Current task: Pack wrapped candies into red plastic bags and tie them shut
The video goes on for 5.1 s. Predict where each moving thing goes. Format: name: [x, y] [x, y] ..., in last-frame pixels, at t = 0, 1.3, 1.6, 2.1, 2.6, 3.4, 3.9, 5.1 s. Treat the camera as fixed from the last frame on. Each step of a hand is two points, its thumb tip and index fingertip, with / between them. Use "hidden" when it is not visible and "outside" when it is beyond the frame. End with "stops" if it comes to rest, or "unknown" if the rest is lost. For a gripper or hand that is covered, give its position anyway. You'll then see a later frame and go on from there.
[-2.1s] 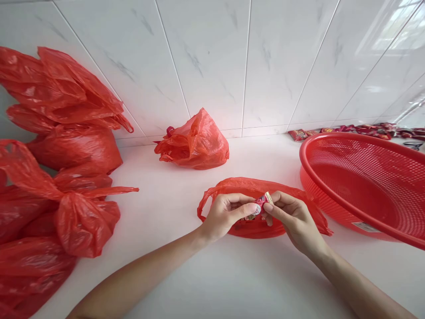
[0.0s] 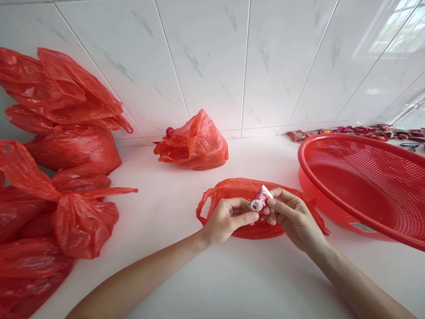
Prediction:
red candy with gold ends: [261, 200] [260, 210] [260, 210] [259, 212] [259, 215] [253, 208] [249, 208] [254, 220]
left hand: [260, 215]/[263, 213] [262, 221]/[247, 231] [260, 221]/[247, 231] [264, 226]/[258, 232] [261, 225]/[260, 230] [243, 204]/[253, 196] [249, 197]/[251, 202] [255, 210]/[256, 219]
right hand: [268, 199]/[269, 203] [266, 199]/[269, 215] [266, 199]/[268, 214] [263, 202]/[264, 216] [263, 204]/[266, 217] [256, 216]/[256, 219] [259, 222]/[254, 206] [256, 236]/[243, 226]

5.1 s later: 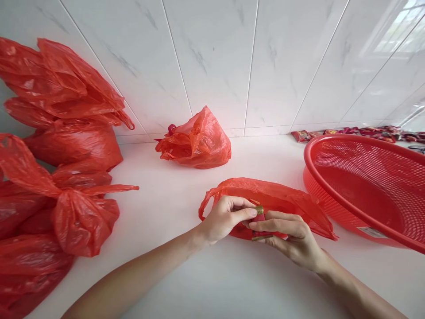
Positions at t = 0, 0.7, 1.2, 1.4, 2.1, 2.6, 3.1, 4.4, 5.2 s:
red candy with gold ends: [260, 222] [261, 225] [264, 208] [266, 208] [264, 210] [262, 210] [261, 208] [259, 210] hidden
left hand: [260, 211]/[261, 220] [261, 212]/[262, 221] [258, 218]/[262, 208] [260, 220]/[268, 215] [259, 221]/[264, 220] [260, 220]/[261, 225] [262, 216]/[256, 200] [262, 212]/[266, 208] [246, 225]/[251, 215]
right hand: [262, 239]/[248, 227] [266, 242]/[252, 226] [267, 220]/[260, 202] [268, 219]/[261, 202] [267, 224]/[263, 201] [264, 221]/[261, 208] [265, 217]/[261, 206] [262, 218]/[261, 203] [266, 220]/[259, 212]

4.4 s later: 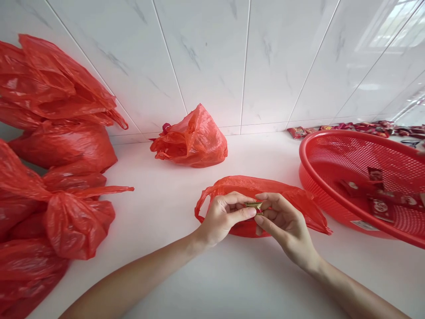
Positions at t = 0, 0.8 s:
left hand: [257, 209]/[262, 206] [243, 223]/[248, 212]

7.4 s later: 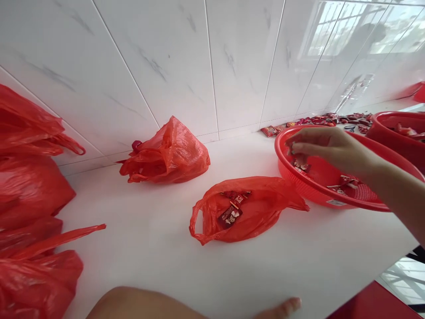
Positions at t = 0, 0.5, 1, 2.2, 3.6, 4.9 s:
small red and white candy: [292, 149] [252, 211] hidden [252, 197] [246, 198] [249, 204]
right hand: [290, 149]/[286, 152] [268, 194]/[259, 196] [250, 200]/[237, 192] [255, 189]/[250, 189] [250, 200]/[247, 191] [252, 198]/[256, 205]

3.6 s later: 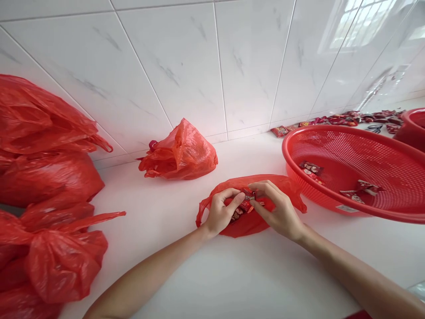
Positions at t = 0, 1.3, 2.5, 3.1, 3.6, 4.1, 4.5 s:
left hand: [245, 193]/[247, 200] [245, 194]/[247, 206] [246, 190]/[252, 207] [249, 196]/[247, 186] [254, 197]/[255, 202] [253, 199]/[255, 198] [251, 194]/[252, 197]
right hand: [252, 199]/[249, 190] [252, 196]/[257, 203] [255, 194]/[259, 200] [256, 197]/[262, 207] [247, 213]/[250, 218] [256, 195]/[261, 203] [261, 195]/[264, 201]

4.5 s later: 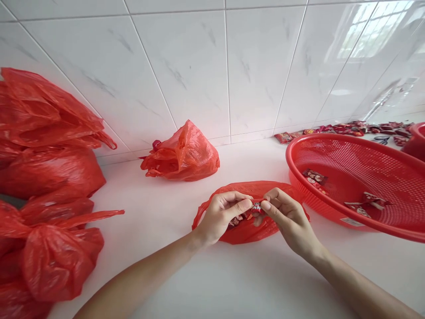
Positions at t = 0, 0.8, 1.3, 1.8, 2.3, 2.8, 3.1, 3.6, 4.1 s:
dark maroon candy packet: [236, 220] [236, 220] [231, 216] [233, 200] [246, 208] [251, 216] [250, 208] [261, 214] [260, 210]
left hand: [252, 201]/[253, 204] [236, 213]/[241, 201] [226, 223]/[225, 220] [234, 204]/[239, 196] [253, 210]/[251, 203] [254, 208]/[253, 200] [253, 203]/[246, 195] [252, 209]/[252, 196] [251, 205]/[250, 197]
right hand: [263, 202]/[266, 209] [260, 202]/[259, 201] [256, 234]/[245, 196] [250, 219]/[244, 198] [257, 205]/[252, 212] [257, 209]/[255, 214] [256, 210]/[253, 216] [264, 203]/[266, 216] [259, 219]/[260, 197]

